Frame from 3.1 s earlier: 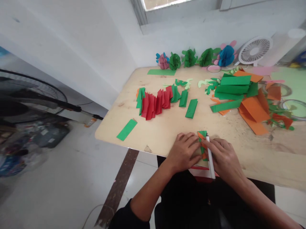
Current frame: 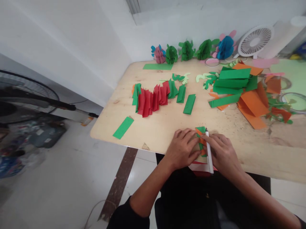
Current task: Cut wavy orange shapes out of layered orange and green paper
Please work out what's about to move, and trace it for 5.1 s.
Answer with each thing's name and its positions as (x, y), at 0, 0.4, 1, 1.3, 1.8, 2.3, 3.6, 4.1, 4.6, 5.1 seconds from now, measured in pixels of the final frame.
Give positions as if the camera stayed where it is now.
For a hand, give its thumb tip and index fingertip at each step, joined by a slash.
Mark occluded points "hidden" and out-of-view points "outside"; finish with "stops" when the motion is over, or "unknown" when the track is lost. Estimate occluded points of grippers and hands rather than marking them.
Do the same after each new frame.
left hand: (200, 152)/(199, 141) (201, 152)/(200, 141) (200, 151)/(199, 140) (200, 151)/(200, 140) (200, 152)/(200, 140) (200, 151)/(200, 140) (200, 152)/(200, 140) (195, 145)/(196, 141) (200, 147)/(199, 139) (201, 148)/(199, 138)

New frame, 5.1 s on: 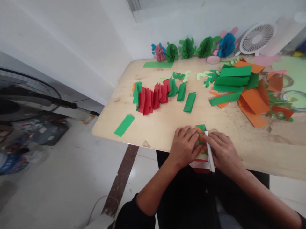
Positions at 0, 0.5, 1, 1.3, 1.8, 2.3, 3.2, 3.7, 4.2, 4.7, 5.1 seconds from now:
white pen: (209, 151) (209, 150) (226, 144) (225, 131) (219, 128) (217, 128) (225, 134) (229, 141) (228, 143) (229, 145) (230, 146)
right hand: (207, 146)/(199, 133) (207, 146)/(199, 133) (211, 136)/(205, 129) (205, 128)/(203, 126) (201, 126)/(201, 126) (200, 126)/(200, 126) (206, 132)/(205, 131) (210, 136)/(209, 136) (210, 137)/(209, 137) (211, 139)/(209, 139) (211, 140)/(209, 141)

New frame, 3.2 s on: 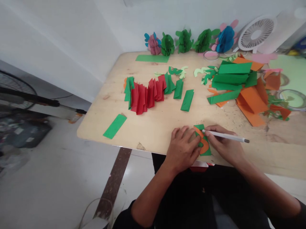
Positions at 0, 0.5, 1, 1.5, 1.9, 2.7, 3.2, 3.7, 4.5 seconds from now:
white pen: (225, 135) (230, 142) (229, 144) (230, 147) (231, 148) (233, 140) (231, 141) (232, 141) (234, 158)
right hand: (206, 133)/(204, 132) (210, 137)/(209, 137) (210, 139)/(209, 138) (211, 140)/(209, 140) (211, 142)/(209, 142) (211, 138)/(210, 138) (210, 138)/(208, 139) (211, 138)/(209, 139) (215, 148)/(208, 142)

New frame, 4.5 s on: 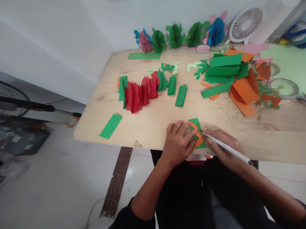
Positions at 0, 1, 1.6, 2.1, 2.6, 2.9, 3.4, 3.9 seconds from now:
white pen: (227, 148) (227, 140) (224, 134) (226, 136) (230, 142) (230, 146) (237, 147) (222, 160)
right hand: (209, 139)/(202, 134) (209, 136)/(203, 134) (205, 132)/(203, 133) (207, 134)/(205, 135) (210, 138)/(208, 137) (211, 140)/(209, 140) (213, 142)/(211, 140) (207, 149)/(200, 142)

